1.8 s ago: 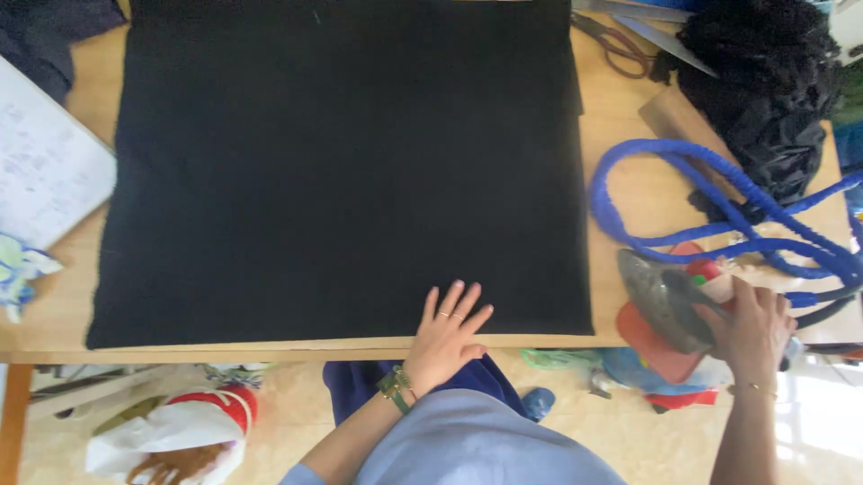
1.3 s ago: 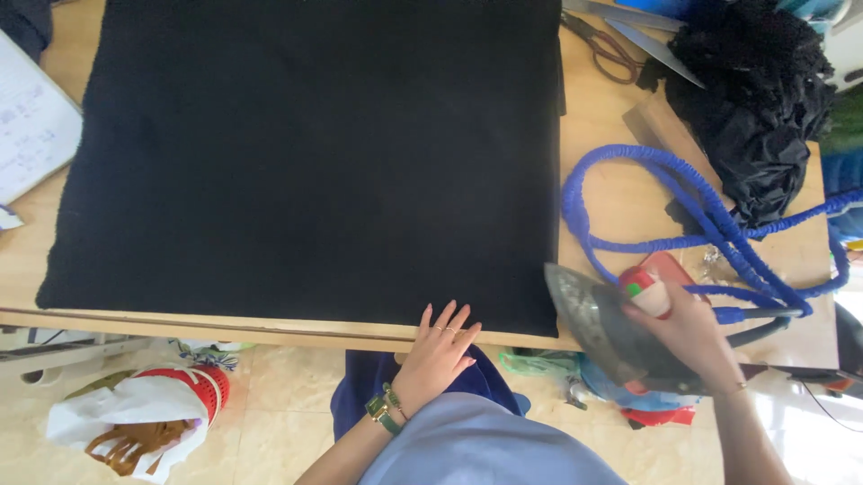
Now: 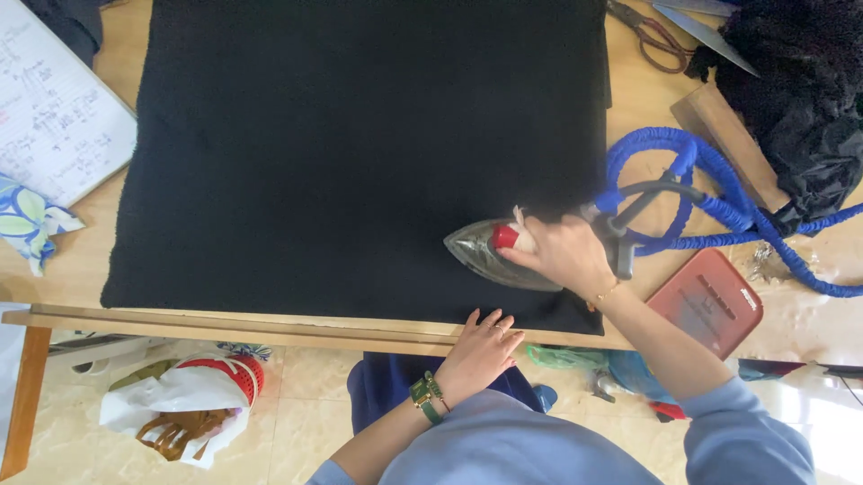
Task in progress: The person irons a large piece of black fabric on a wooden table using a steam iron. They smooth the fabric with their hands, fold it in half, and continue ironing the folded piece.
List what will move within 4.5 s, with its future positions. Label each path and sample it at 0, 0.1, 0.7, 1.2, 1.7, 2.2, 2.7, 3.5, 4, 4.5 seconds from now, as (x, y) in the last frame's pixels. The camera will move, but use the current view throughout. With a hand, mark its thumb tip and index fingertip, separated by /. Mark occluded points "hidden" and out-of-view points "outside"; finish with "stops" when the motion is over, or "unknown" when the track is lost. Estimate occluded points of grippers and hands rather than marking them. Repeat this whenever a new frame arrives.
steam iron with red knob and blue hose: (529, 253) (530, 251) (540, 221) (530, 236) (551, 220) (484, 266) (423, 204) (423, 188) (447, 285) (476, 186)
left hand: (512, 362)/(519, 335) (514, 360)/(521, 335) (524, 360)/(535, 333) (538, 353)/(534, 334) (533, 366)/(533, 338) (504, 363)/(505, 330) (449, 360)/(448, 319) (399, 350)/(393, 315) (335, 273)/(328, 259) (259, 222)/(232, 199)
right hand: (505, 251)/(531, 228) (505, 248)/(536, 230) (511, 214)/(544, 196) (499, 232)/(528, 207) (521, 220)/(550, 188) (447, 272)/(475, 236) (388, 191)/(424, 173) (397, 173)/(436, 153) (417, 295)/(449, 270) (448, 173)/(488, 158)

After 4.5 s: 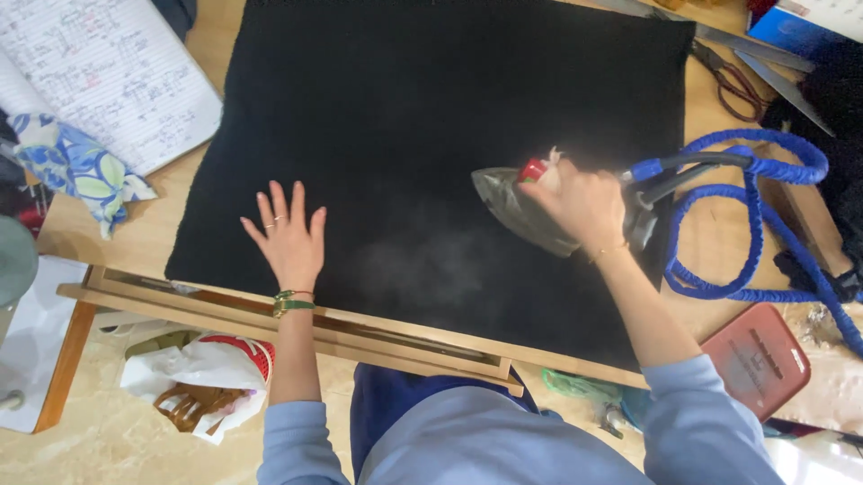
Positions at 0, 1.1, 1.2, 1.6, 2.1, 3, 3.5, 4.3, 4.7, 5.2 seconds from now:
steam iron with red knob and blue hose: (556, 206) (424, 274) (422, 276) (417, 274) (400, 189) (286, 215) (277, 176) (272, 189) (265, 233) (303, 150)
open handwritten notebook: (94, 81) (96, 51) (90, 52) (29, 63) (21, 68) stops
left hand: (323, 210)/(300, 184) (238, 138)/(237, 99) (235, 146)/(235, 110) (179, 170)/(185, 136) (266, 170)/(273, 137) (192, 224)/(184, 206) (193, 228)/(184, 210) (175, 235)/(171, 214) (175, 238)/(173, 223) (253, 276)/(247, 241)
right hand: (523, 188)/(565, 178) (394, 273)/(433, 263) (395, 274)/(431, 264) (388, 273)/(427, 262) (370, 163)/(413, 164) (242, 209)/(290, 199) (224, 155)/(279, 154) (221, 178)/(272, 165) (219, 232)/(268, 218) (259, 124)/(309, 120)

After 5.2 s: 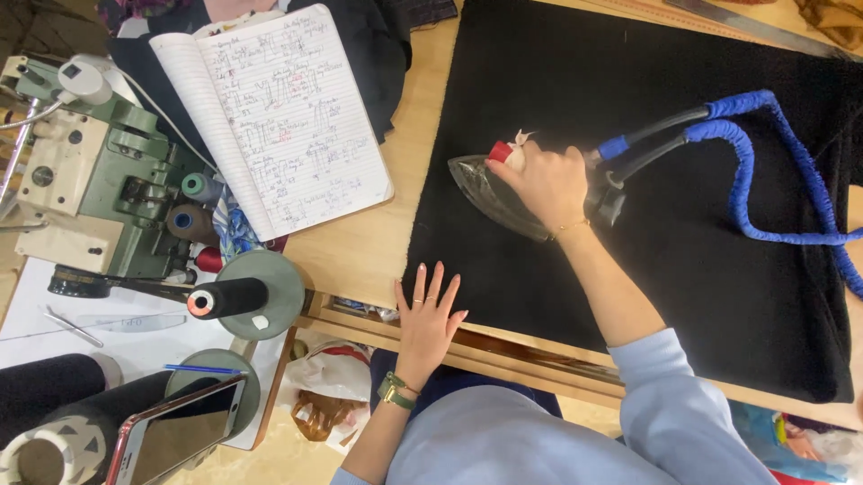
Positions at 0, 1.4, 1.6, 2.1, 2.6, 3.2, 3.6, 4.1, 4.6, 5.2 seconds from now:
steam iron with red knob and blue hose: (526, 193) (512, 247) (518, 196) (523, 226) (581, 277) (601, 182) (599, 274) (682, 298) (675, 200) (645, 289)
left hand: (467, 309)/(462, 276) (476, 351)/(469, 318) (476, 348)/(465, 317) (479, 344)/(475, 312) (494, 330)/(498, 298) (488, 338)/(491, 303) (495, 302)/(495, 286) (535, 284)/(529, 246) (530, 280)/(516, 243) (525, 278)/(506, 241)
right hand: (489, 168)/(530, 163) (469, 242)/(513, 222) (475, 180)/(520, 163) (484, 214)/(521, 192) (547, 268)/(587, 267) (566, 163)/(611, 168) (558, 280)/(586, 237) (647, 301)/(680, 283) (642, 180)/(684, 175) (607, 297)/(639, 279)

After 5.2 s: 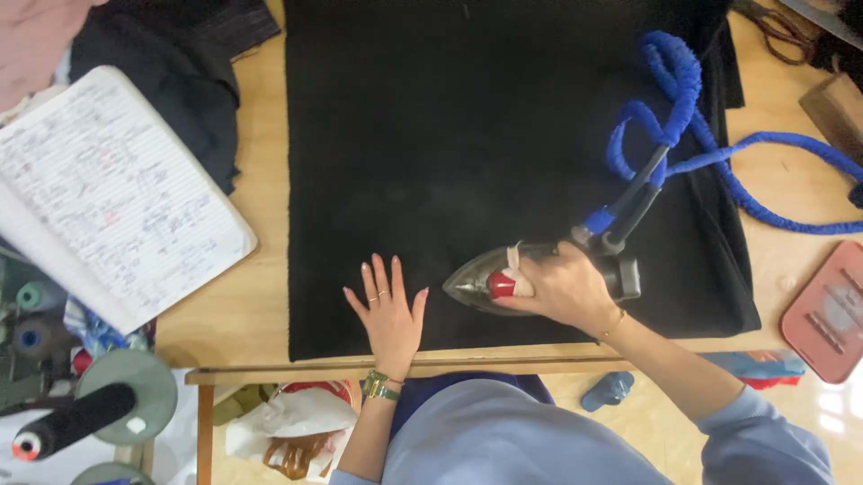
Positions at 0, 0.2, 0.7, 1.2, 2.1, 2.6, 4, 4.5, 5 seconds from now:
steam iron with red knob and blue hose: (531, 280) (540, 257) (562, 169) (606, 299) (632, 172) (651, 281) (525, 259) (520, 213) (528, 262)
large black fabric: (510, 162) (510, 162) (510, 162) (510, 162) (510, 162) (510, 162) (510, 162) (525, 176) (522, 170)
left hand: (426, 290)/(397, 258) (425, 291)/(397, 259) (425, 288)/(395, 258) (482, 276)/(461, 242) (483, 276)/(456, 243) (480, 274)/(456, 243) (318, 196)/(286, 182) (297, 41)/(290, 49) (319, 8)/(294, 21)
right hand: (496, 298)/(525, 271) (500, 266)/(535, 245) (526, 156)/(570, 147) (565, 317)/(601, 298) (600, 156)/(640, 150) (616, 288)/(649, 269) (491, 268)/(528, 247) (493, 217)/(532, 199) (508, 283)/(545, 271)

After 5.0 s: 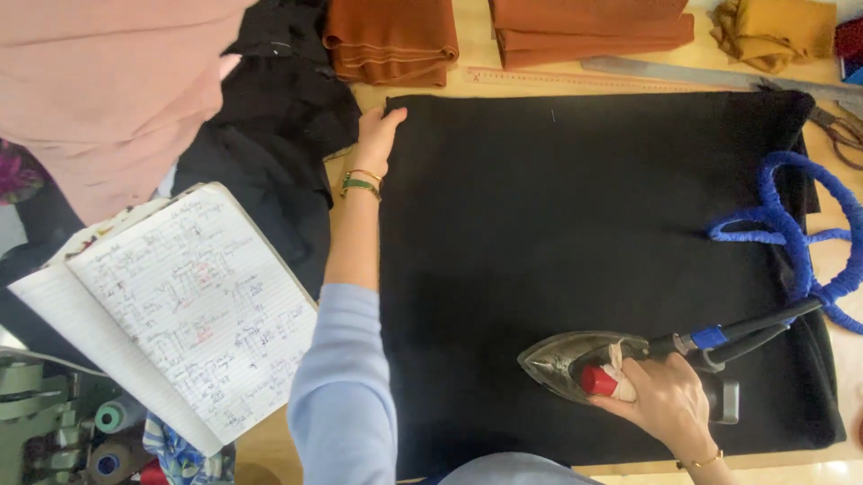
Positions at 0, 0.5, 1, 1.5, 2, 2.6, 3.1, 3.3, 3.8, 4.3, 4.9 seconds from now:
steam iron with red knob and blue hose: (615, 373) (614, 375) (613, 373) (614, 373) (611, 372) (616, 375) (615, 373) (616, 373) (616, 375) (604, 341) (513, 324)
large black fabric: (601, 272) (606, 278) (604, 277) (606, 271) (591, 269) (590, 263) (588, 255) (588, 259) (583, 267) stops
left hand: (404, 110)/(379, 123) (472, 291)/(481, 285) (402, 222)/(409, 219) (412, 157)/(405, 179) (365, 135)/(366, 132) (457, 203)/(463, 171) (396, 142)/(387, 117) (451, 201)/(457, 171) (441, 248)/(442, 210) (438, 230)/(436, 191) (393, 310)/(377, 276)
right hand: (594, 394)/(636, 386) (587, 397)/(636, 395) (588, 397)/(627, 383) (586, 397)/(631, 390) (581, 399)/(633, 395) (591, 405)/(641, 401) (590, 405)/(637, 393) (591, 406)/(637, 393) (596, 407)/(634, 389) (574, 357)/(614, 346) (473, 344)/(515, 328)

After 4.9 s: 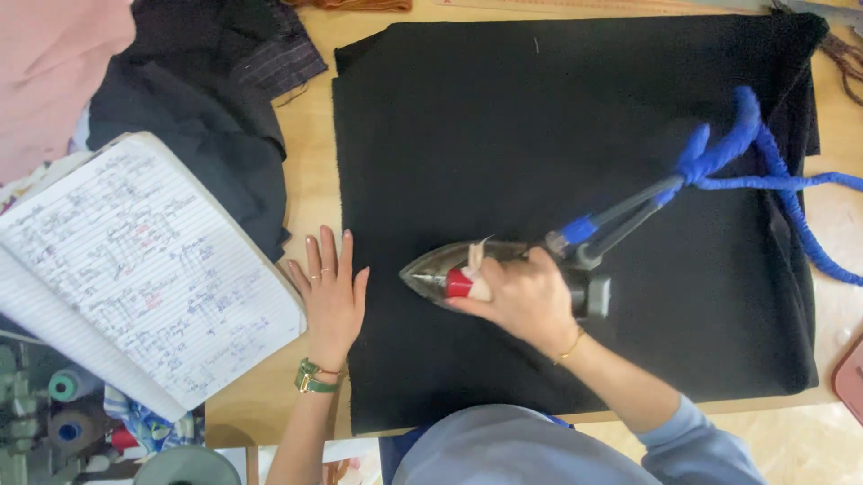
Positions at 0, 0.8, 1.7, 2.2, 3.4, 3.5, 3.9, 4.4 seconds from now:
steam iron with red knob and blue hose: (494, 279) (451, 273) (562, 244) (560, 247) (681, 263) (693, 245) (720, 327) (754, 266)
left hand: (368, 267)/(350, 231) (355, 308)/(332, 281) (466, 328)/(444, 289) (451, 336)/(425, 299) (525, 352)/(506, 313) (540, 359)/(523, 319) (588, 345)/(561, 309) (610, 337)/(579, 305)
right hand: (451, 300)/(495, 283) (403, 281)/(444, 260) (528, 232)/(561, 206) (527, 232)/(564, 215) (647, 255)/(693, 240) (652, 239)/(700, 218) (675, 336)/(714, 312) (719, 258)/(757, 239)

